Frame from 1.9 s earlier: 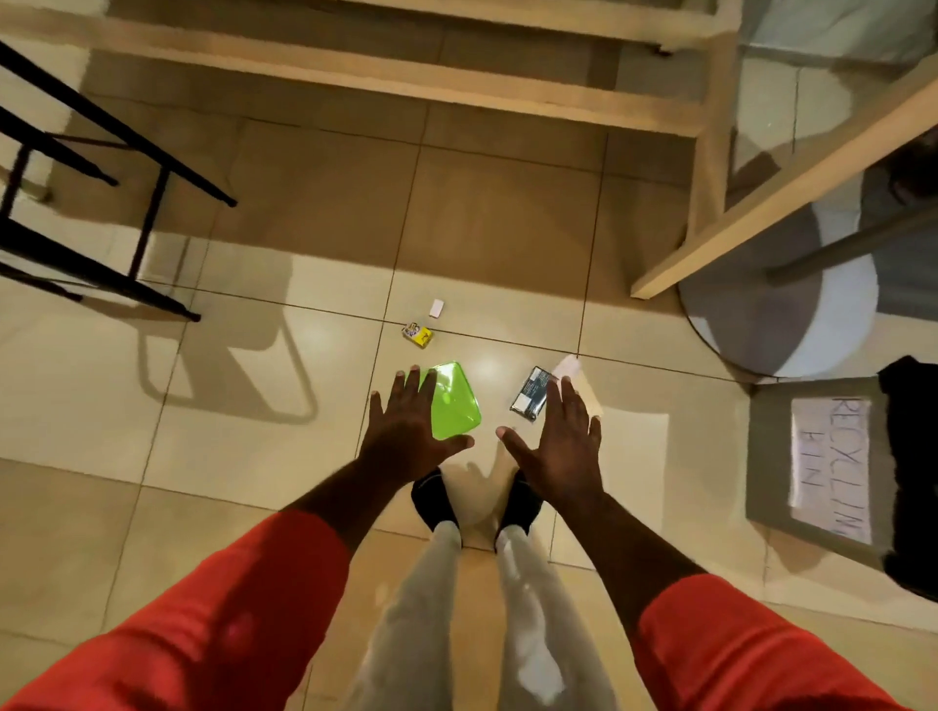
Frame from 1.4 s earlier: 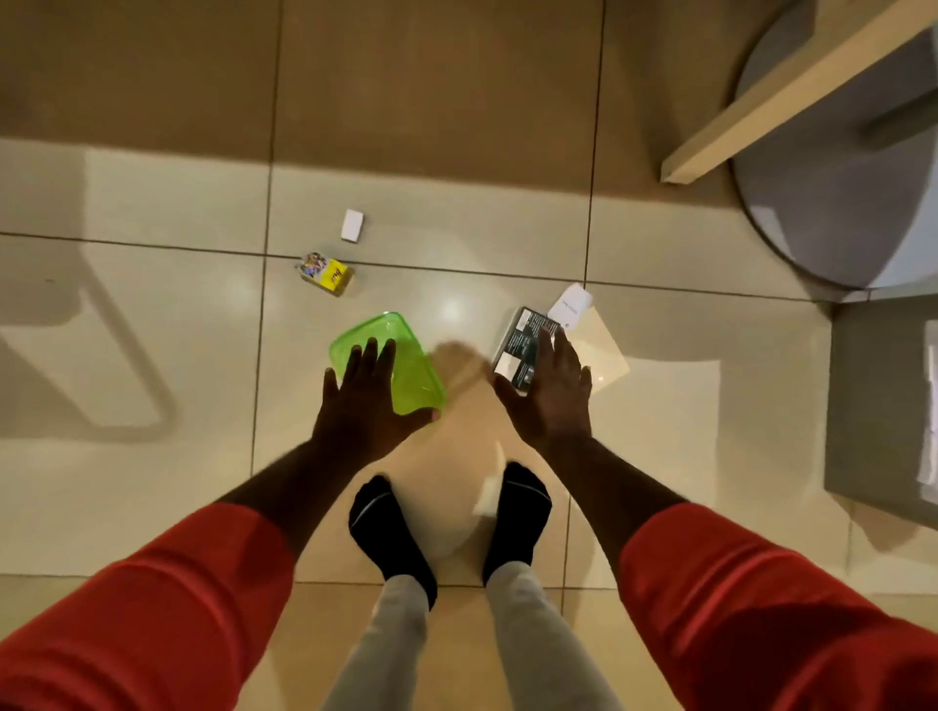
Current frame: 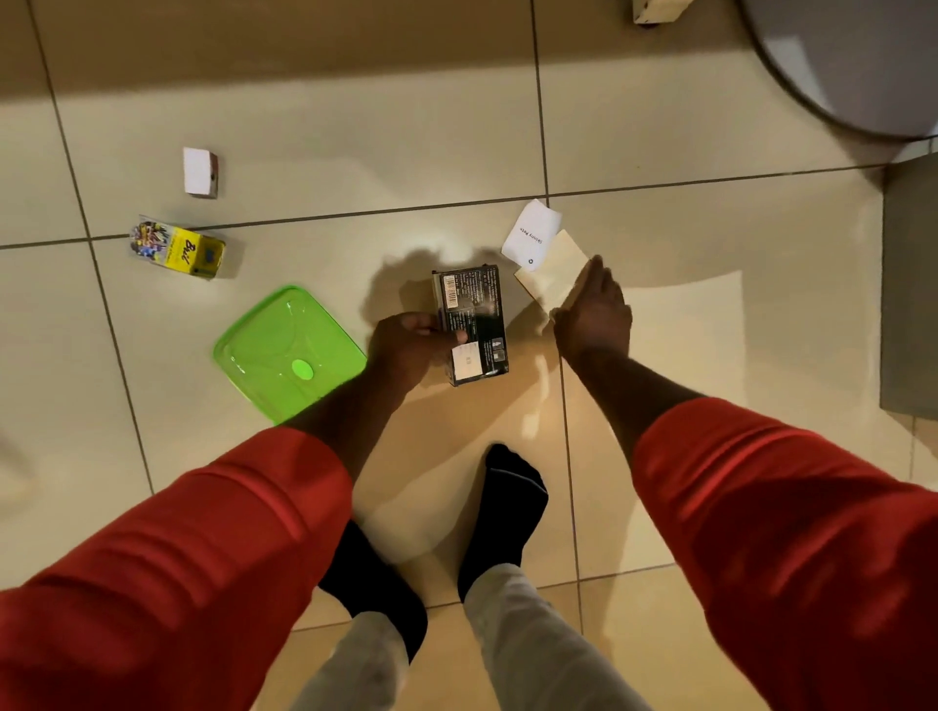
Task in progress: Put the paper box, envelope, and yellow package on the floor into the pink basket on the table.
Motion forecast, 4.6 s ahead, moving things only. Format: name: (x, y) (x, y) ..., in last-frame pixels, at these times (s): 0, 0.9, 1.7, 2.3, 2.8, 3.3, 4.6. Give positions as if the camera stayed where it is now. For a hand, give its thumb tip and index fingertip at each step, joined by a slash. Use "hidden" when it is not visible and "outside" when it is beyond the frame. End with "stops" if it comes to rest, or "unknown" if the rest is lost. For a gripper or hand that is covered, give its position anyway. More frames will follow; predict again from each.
black paper box: (472, 324) (405, 281) (71, 337) outside hidden hidden hidden
beige envelope: (557, 274) (473, 295) (109, 345) outside hidden hidden hidden
small yellow package: (177, 248) (177, 248) (177, 248) (140, 251) hidden hidden hidden
left hand: (458, 341)/(440, 329) (421, 310)/(402, 305) (134, 355)/(120, 359) (61, 388)/(57, 387) unknown
right hand: (559, 316)/(602, 264) (496, 311)/(501, 313) (203, 294)/(226, 245) (160, 301)/(168, 247) unknown

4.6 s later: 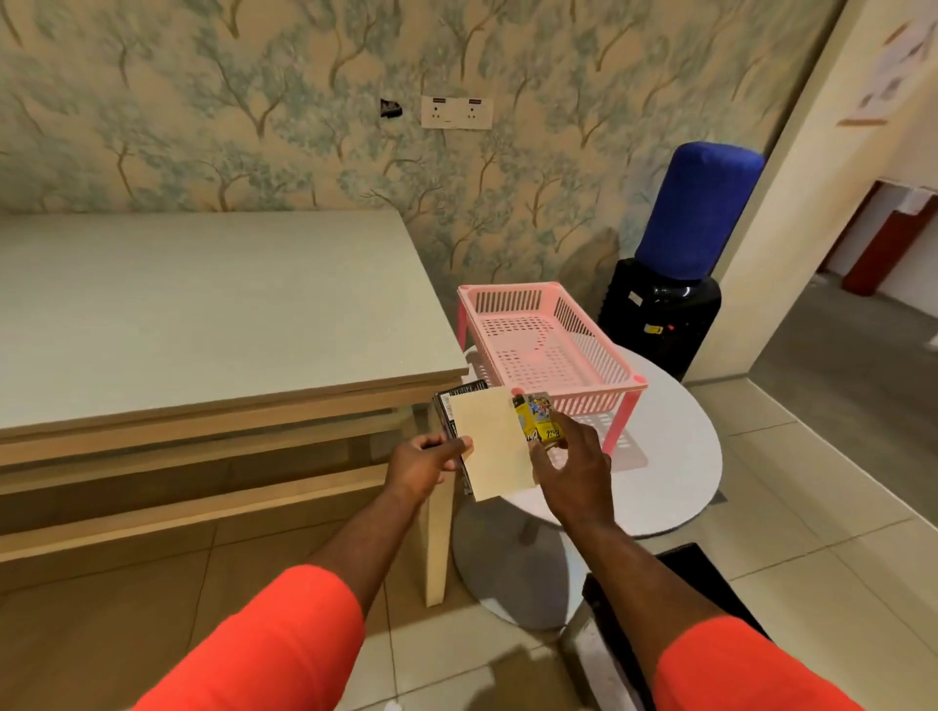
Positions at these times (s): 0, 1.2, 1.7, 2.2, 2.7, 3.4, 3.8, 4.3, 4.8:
black paper box: (447, 418) (499, 287) (520, 308) (524, 304) (533, 313) (566, 319) (579, 361) stops
beige envelope: (492, 441) (534, 297) (552, 312) (570, 354) (553, 379) stops
small yellow package: (536, 418) (524, 376) stops
left hand: (469, 439)/(456, 438) (520, 295)/(505, 304) (537, 311)/(526, 317) (525, 299)/(514, 308) (533, 308)/(523, 316) (572, 320)/(562, 330) (567, 347)/(541, 323) (553, 348)/(526, 319) (544, 380)/(516, 335)
right hand: (537, 446)/(553, 416) (530, 369)/(538, 373) (577, 314)/(579, 309) (587, 357)/(587, 340) (566, 384)/(571, 380) (562, 342)/(573, 320) (566, 379)/(586, 357) (561, 347)/(586, 328) (549, 375)/(580, 344)

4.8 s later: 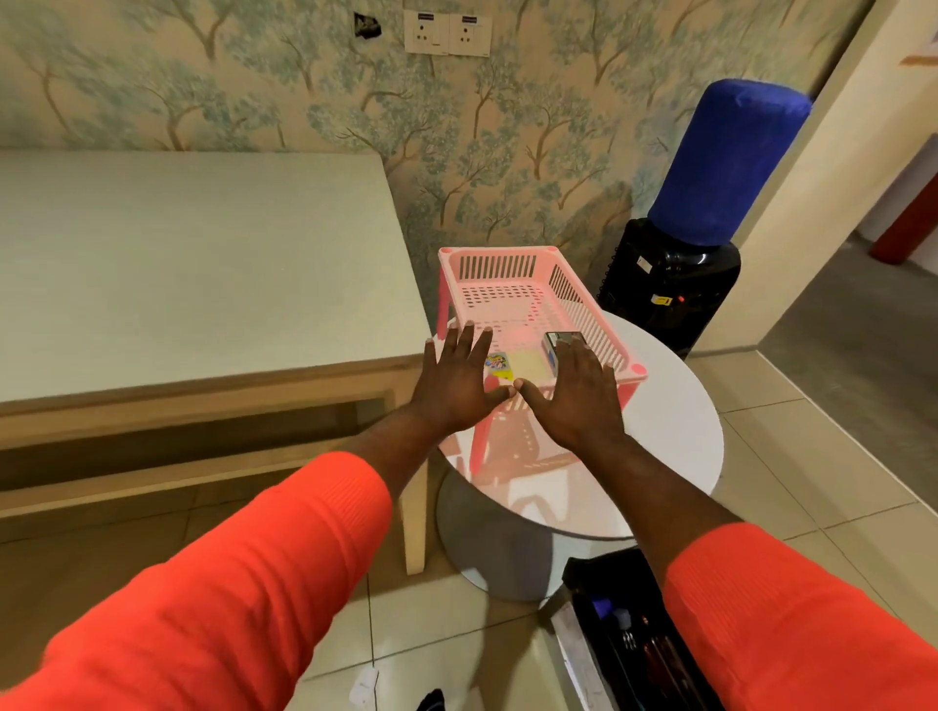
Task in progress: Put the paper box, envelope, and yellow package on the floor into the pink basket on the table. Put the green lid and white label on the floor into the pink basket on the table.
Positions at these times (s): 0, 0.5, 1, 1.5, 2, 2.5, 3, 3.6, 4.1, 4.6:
white label: (363, 685) (363, 685) (363, 685) (363, 685) (363, 685) (363, 685) (350, 701) outside outside outside
tiny white box: hidden hidden hidden (194, 693) (194, 693) (194, 693) outside outside outside hidden
left hand: (514, 386)/(485, 327) (417, 602)/(369, 511) outside outside outside outside/(191, 702) outside/(209, 685) outside outside outside
right hand: (521, 380)/(561, 340) (442, 604)/(491, 518) outside/(326, 693) outside outside/(220, 703) outside/(325, 685) outside/(350, 689) outside outside outside

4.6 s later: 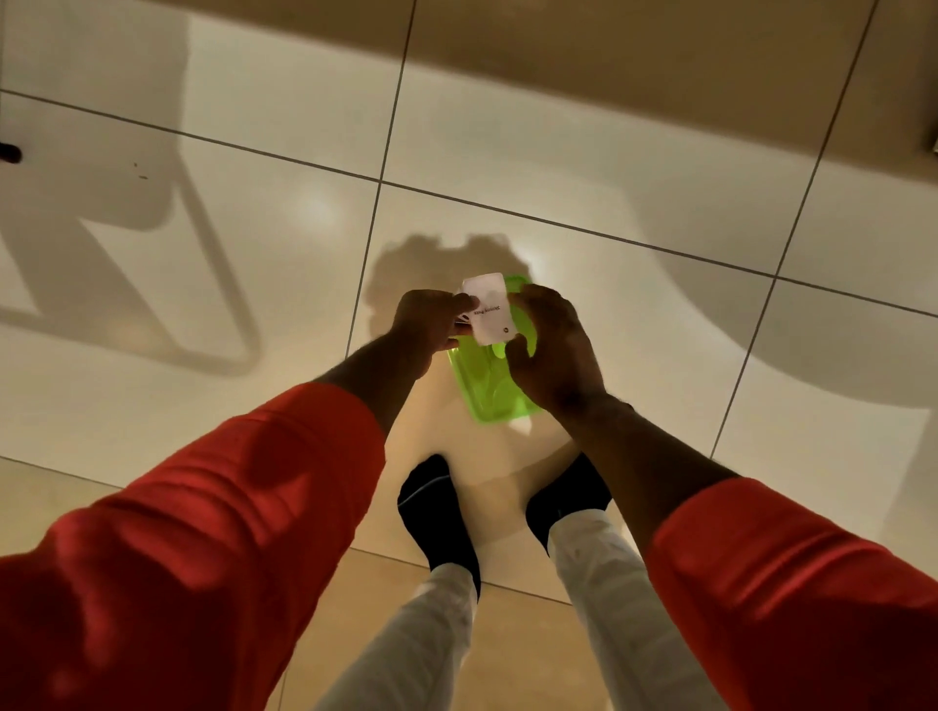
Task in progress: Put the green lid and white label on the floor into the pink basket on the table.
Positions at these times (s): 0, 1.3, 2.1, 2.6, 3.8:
green plastic lid: (495, 359) (865, 544) hidden hidden hidden

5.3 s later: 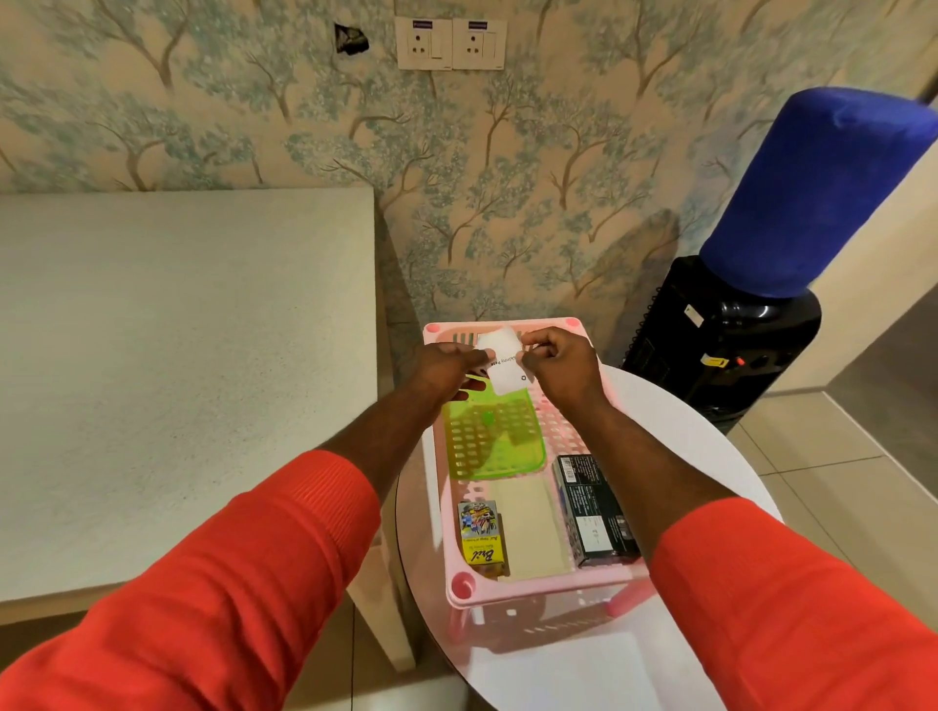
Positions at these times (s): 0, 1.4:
white label: (507, 368) (559, 432)
left hand: (492, 352)/(486, 361) (524, 350)/(517, 353)

